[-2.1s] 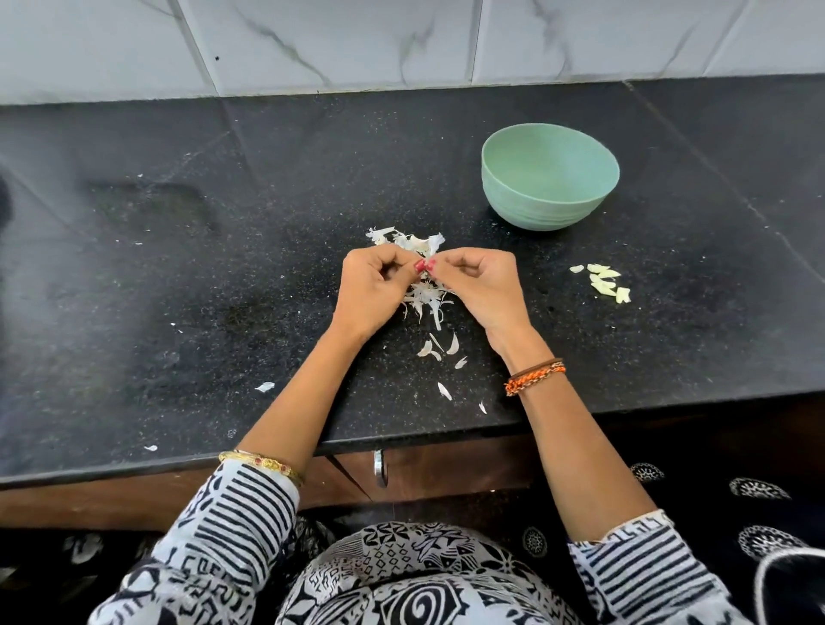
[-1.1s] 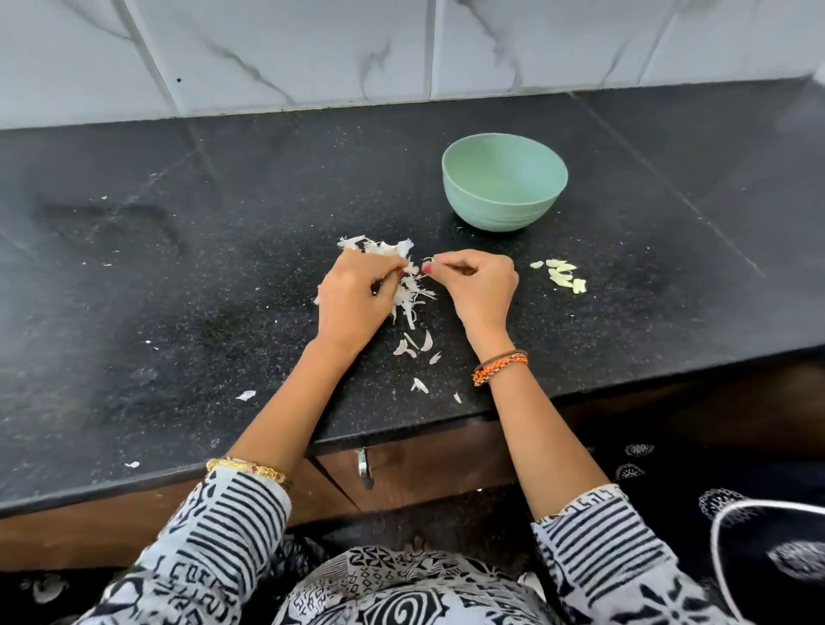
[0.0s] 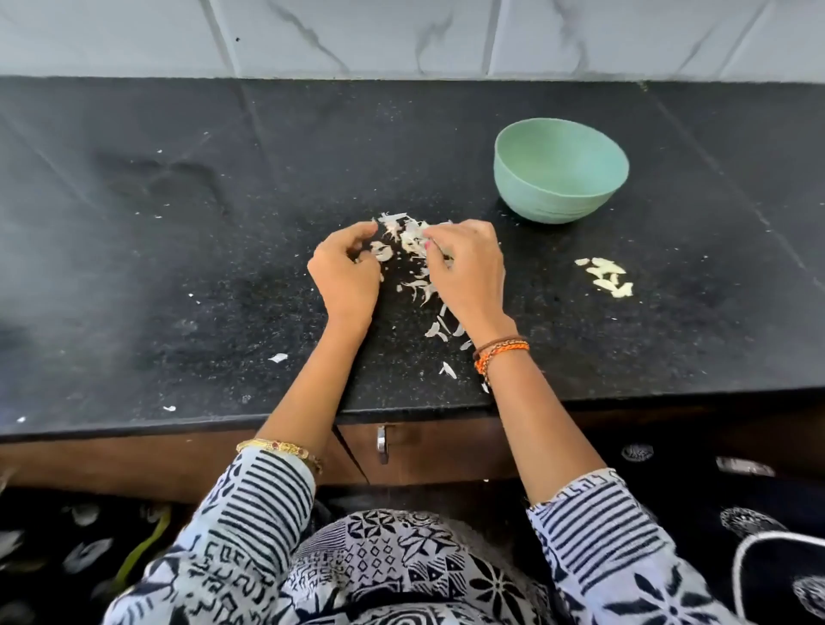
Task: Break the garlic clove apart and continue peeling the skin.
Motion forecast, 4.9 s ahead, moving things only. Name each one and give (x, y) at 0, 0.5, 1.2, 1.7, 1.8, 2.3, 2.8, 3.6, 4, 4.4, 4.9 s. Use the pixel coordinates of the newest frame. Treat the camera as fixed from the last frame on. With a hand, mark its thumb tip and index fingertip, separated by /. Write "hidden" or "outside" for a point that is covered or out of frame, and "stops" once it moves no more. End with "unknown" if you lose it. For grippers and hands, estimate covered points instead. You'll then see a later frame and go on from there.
large white garlic clove: hidden (383, 249) (441, 228) (438, 227) (436, 228) (438, 230) (437, 227) (440, 227) (437, 225) (435, 227) (447, 225)
left hand: (358, 257)/(372, 223) (356, 245)/(364, 220) (426, 223)/(433, 229) (426, 220)/(436, 223) (426, 220)/(435, 219) (428, 223)/(437, 220) (434, 222)/(444, 216) (434, 225)/(442, 218) (430, 223)/(440, 223) (430, 223)/(437, 224) (439, 222)/(429, 230)
right hand: (433, 239)/(423, 232) (389, 250)/(386, 251) (447, 225)/(443, 218) (448, 228)/(441, 211) (445, 228)/(439, 215) (443, 231)/(439, 217) (443, 225)/(441, 217) (455, 225)/(448, 221) (445, 225)/(442, 217) (437, 229)/(438, 210) (457, 223)/(448, 204)

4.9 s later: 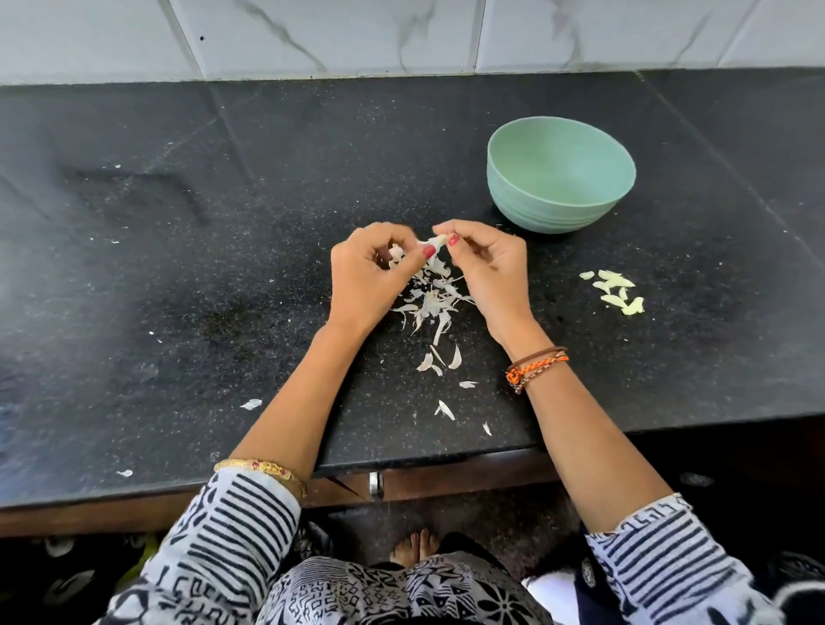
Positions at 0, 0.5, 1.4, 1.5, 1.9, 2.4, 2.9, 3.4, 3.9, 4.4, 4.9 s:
large white garlic clove: (437, 242) (431, 246) (454, 234) (449, 239) (437, 243) (436, 247) (440, 244) (434, 254) (437, 254) (446, 261) (449, 270)
left hand: (428, 240)/(418, 249) (420, 246)/(427, 246) (392, 247)/(384, 260) (397, 242)/(378, 270) (428, 246)/(427, 242) (421, 248)/(421, 260) (430, 253)/(418, 273) (426, 256)/(433, 249) (421, 268)/(403, 247) (412, 256)/(385, 252) (437, 272)/(412, 267)
right hand: (448, 239)/(437, 219) (440, 242)/(436, 236) (453, 241)/(449, 231) (453, 241)/(448, 220) (442, 244)/(440, 237) (439, 249)/(435, 248) (449, 244)/(447, 237) (440, 249)/(432, 248) (442, 253)/(435, 256) (457, 248)/(464, 254) (458, 265)/(448, 252)

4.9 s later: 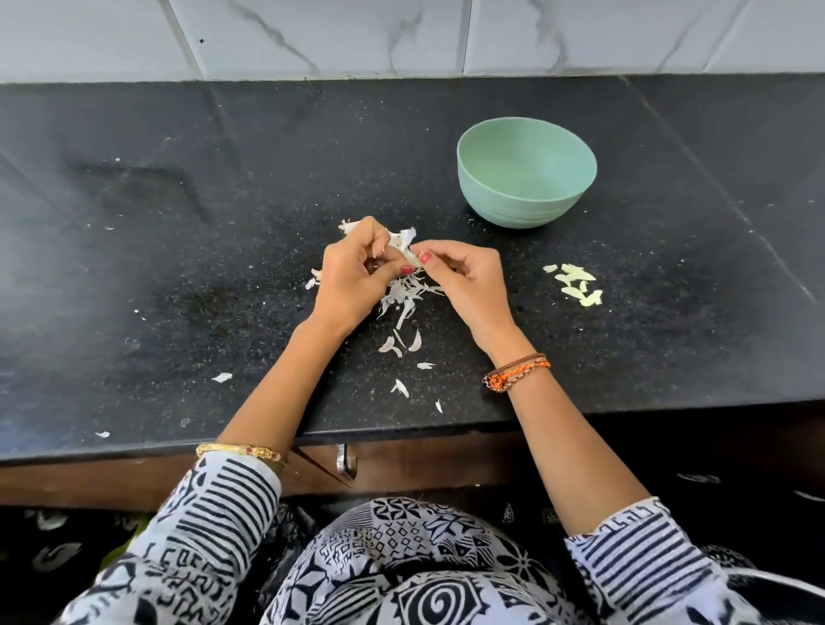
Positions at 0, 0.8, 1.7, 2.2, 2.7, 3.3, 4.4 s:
large white garlic clove: (414, 259) (423, 267) (586, 276) hidden hidden hidden hidden
slender garlic clove: hidden hidden hidden hidden hidden (381, 249) (396, 230)
left hand: (404, 262)/(375, 254) (407, 248)/(408, 263) (397, 265)/(419, 261) (330, 263)/(350, 241) (341, 244)/(352, 222) (338, 238)/(348, 226) (385, 232)/(395, 231)
right hand: (423, 255)/(414, 243) (433, 255)/(461, 222) (600, 276)/(598, 261) (435, 275)/(428, 263) (392, 276)/(387, 275) (384, 240)/(385, 237) (415, 235)/(405, 232)

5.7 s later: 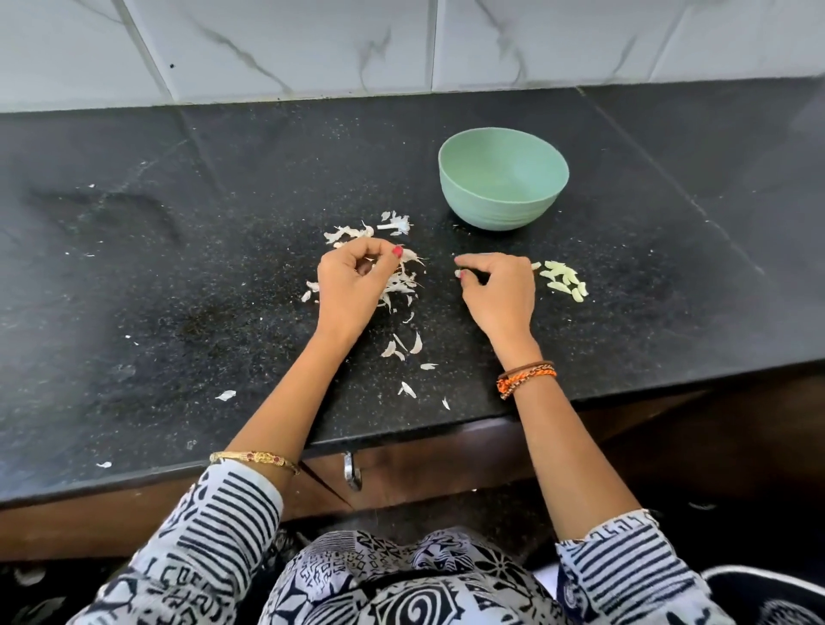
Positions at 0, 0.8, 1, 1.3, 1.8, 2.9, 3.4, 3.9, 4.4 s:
left hand: (396, 247)/(400, 257) (382, 258)/(394, 258) (383, 258)/(393, 262) (377, 259)/(381, 275) (396, 250)/(395, 240) (383, 266)/(385, 273) (390, 249)/(395, 244) (383, 246)/(388, 264) (356, 233)/(361, 267)
right hand: (462, 267)/(451, 257) (402, 254)/(396, 246) (400, 254)/(394, 246) (411, 235)/(399, 231) (415, 239)/(404, 234) (406, 251)/(393, 250) (412, 250)/(397, 251) (410, 253)/(399, 255) (401, 256)/(398, 249)

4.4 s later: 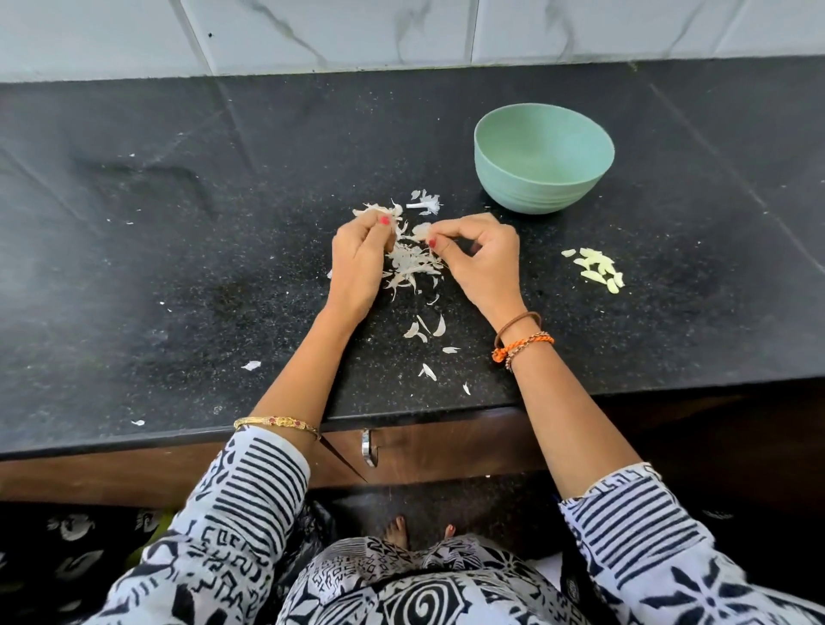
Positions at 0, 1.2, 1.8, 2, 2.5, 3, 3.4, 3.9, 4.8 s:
slender garlic clove: (423, 232) (414, 230) (420, 240) (420, 241) (432, 238) (480, 216) (609, 257) hidden hidden
left hand: (385, 210)/(388, 245) (396, 221)/(398, 241) (409, 229)/(409, 250) (408, 228)/(409, 251) (391, 218)/(393, 245) (422, 235)/(412, 254) (427, 250)/(419, 257) (413, 250)/(421, 237) (422, 230)/(424, 236)
right hand: (429, 236)/(426, 228) (435, 236)/(429, 230) (426, 242)/(423, 236) (423, 238)/(422, 234) (445, 227)/(446, 266) (487, 220)/(476, 221) (621, 257)/(619, 236) (492, 249)/(494, 234) (435, 235)/(427, 236)

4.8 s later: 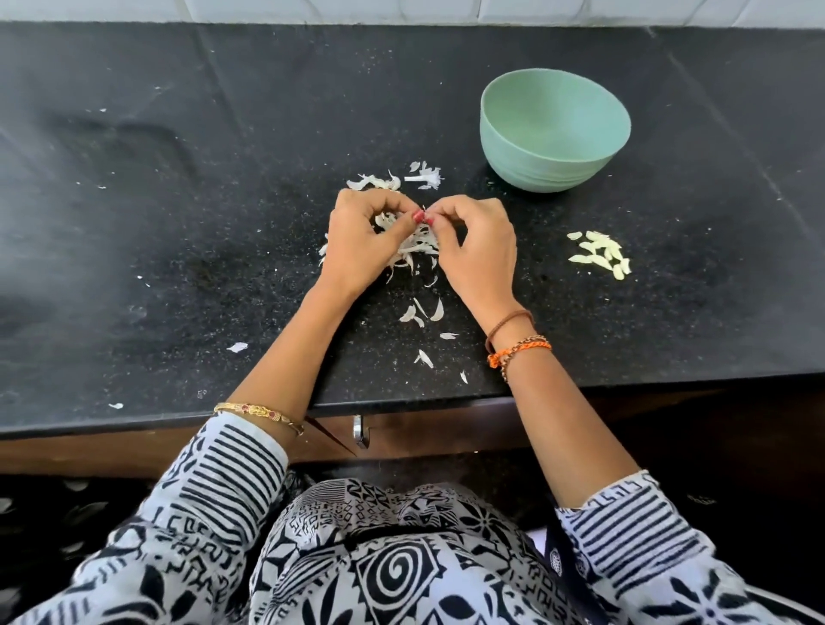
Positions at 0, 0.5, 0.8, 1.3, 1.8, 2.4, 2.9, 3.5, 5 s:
left hand: (421, 206)/(422, 212) (430, 219)/(423, 238) (426, 226)/(417, 241) (402, 204)/(405, 216) (409, 220)/(417, 214) (412, 235)/(408, 241) (419, 214)/(414, 214) (414, 218)/(412, 230) (408, 223)/(379, 207)

